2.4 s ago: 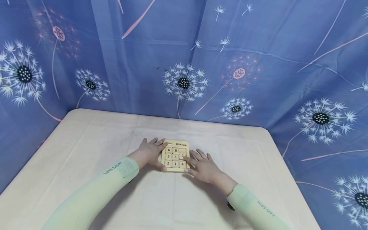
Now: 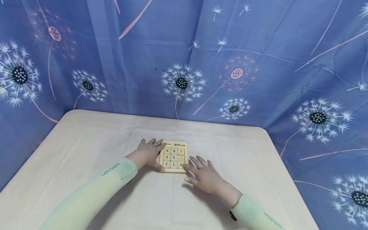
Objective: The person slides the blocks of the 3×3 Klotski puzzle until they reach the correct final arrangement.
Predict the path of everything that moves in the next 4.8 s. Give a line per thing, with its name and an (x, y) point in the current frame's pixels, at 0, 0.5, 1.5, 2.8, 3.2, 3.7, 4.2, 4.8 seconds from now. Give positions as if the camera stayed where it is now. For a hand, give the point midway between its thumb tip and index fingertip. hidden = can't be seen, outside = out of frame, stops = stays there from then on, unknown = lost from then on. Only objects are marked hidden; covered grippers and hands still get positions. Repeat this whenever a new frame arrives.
number 4 tile: (181, 165) (181, 165) (181, 161) (180, 157) stops

